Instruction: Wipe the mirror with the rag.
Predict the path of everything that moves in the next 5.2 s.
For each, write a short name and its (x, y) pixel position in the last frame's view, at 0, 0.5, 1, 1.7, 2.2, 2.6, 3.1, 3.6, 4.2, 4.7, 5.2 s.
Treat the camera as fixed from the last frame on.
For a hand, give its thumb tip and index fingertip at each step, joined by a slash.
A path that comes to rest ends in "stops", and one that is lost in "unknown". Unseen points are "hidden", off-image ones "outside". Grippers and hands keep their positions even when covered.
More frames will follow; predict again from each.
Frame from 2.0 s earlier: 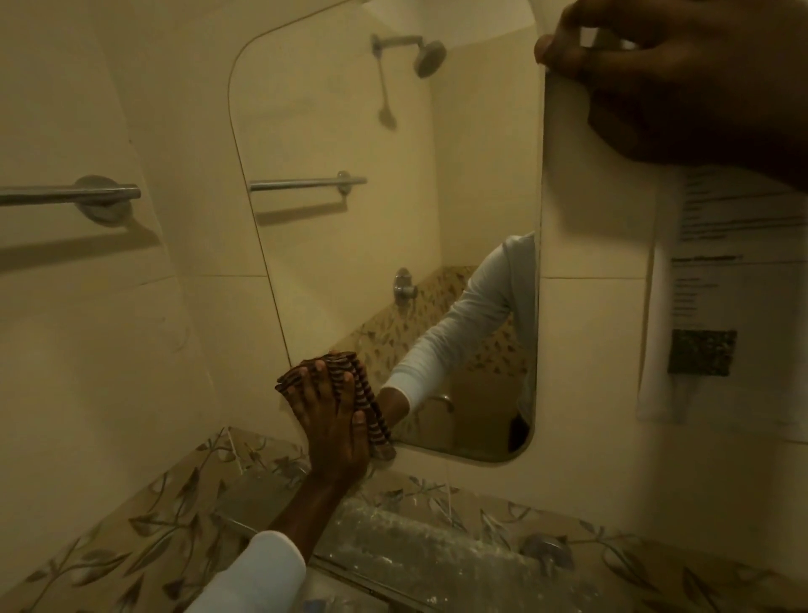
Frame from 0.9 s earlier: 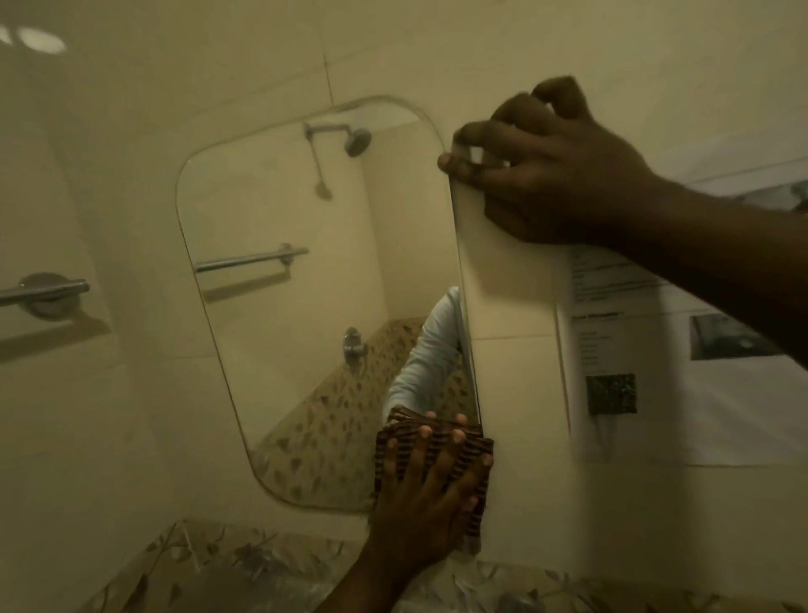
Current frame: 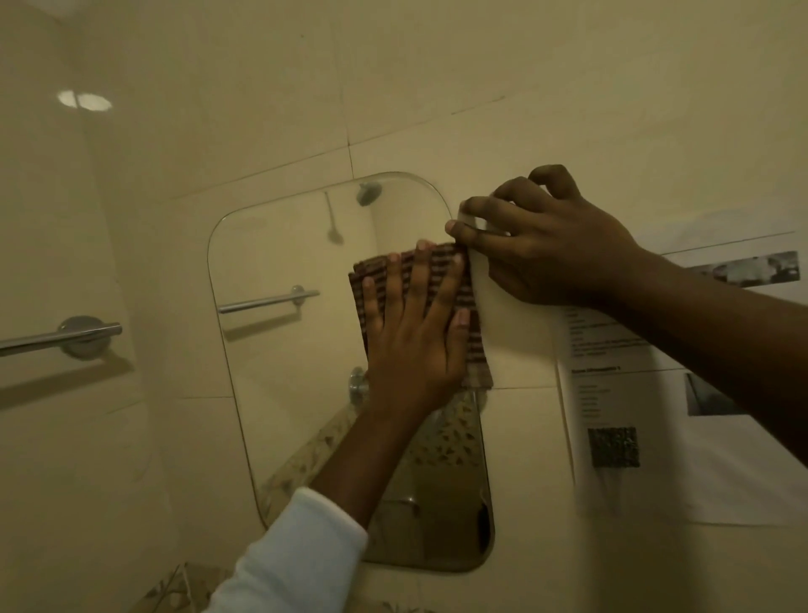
brown striped rag: (419, 316) (397, 233) (390, 265) (356, 451) (332, 504) (288, 310) (272, 368) (287, 506) (249, 289) (302, 253) (377, 256)
left hand: (457, 309)/(444, 255) (434, 220)/(422, 165) (425, 254)/(412, 201) (386, 447)/(382, 399) (353, 496)/(346, 449) (307, 299)/(296, 253) (287, 360)/(275, 318) (302, 494)/(288, 451) (259, 278)/(241, 241) (326, 238)/(309, 191) (414, 250)/(411, 196)

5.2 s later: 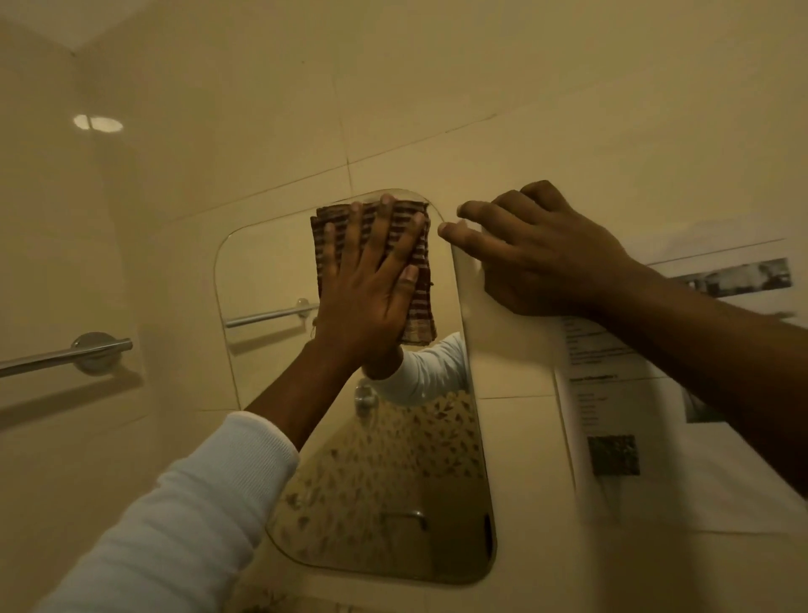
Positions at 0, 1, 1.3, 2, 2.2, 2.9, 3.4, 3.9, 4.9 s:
brown striped rag: (375, 270) (421, 428) (428, 504) (371, 540) (328, 525) (250, 347) (250, 282) (337, 247) (438, 353)
left hand: (411, 264)/(407, 212) (457, 437)/(465, 388) (462, 514)/(468, 464) (402, 551)/(405, 505) (352, 523)/(349, 477) (263, 333)/(252, 292) (263, 270)/(245, 231) (365, 232)/(349, 183) (483, 349)/(448, 289)
right hand: (488, 257)/(453, 214) (484, 264)/(452, 220) (483, 264)/(451, 220) (480, 270)/(450, 223) (480, 274)/(448, 226) (484, 267)/(452, 223) (485, 266)/(451, 224) (484, 266)/(455, 223) (490, 256)/(449, 216)

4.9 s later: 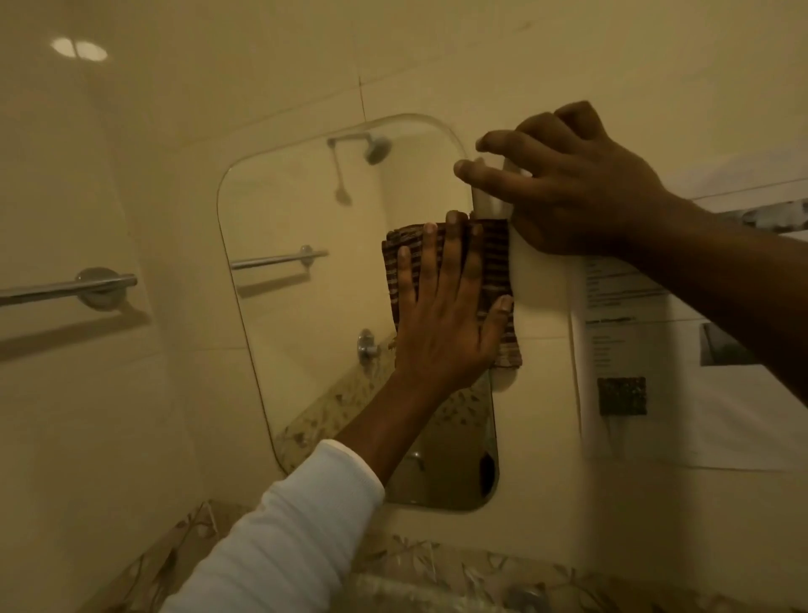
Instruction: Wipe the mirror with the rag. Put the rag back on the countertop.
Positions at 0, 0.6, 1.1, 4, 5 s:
brown striped rag: (452, 294) (453, 393) (460, 455) outside outside
left hand: (498, 291)/(465, 227) (506, 402)/(470, 338) (510, 466)/(474, 406) outside outside
right hand: (514, 191)/(471, 145) (509, 196)/(477, 158) (513, 191)/(489, 156) outside outside

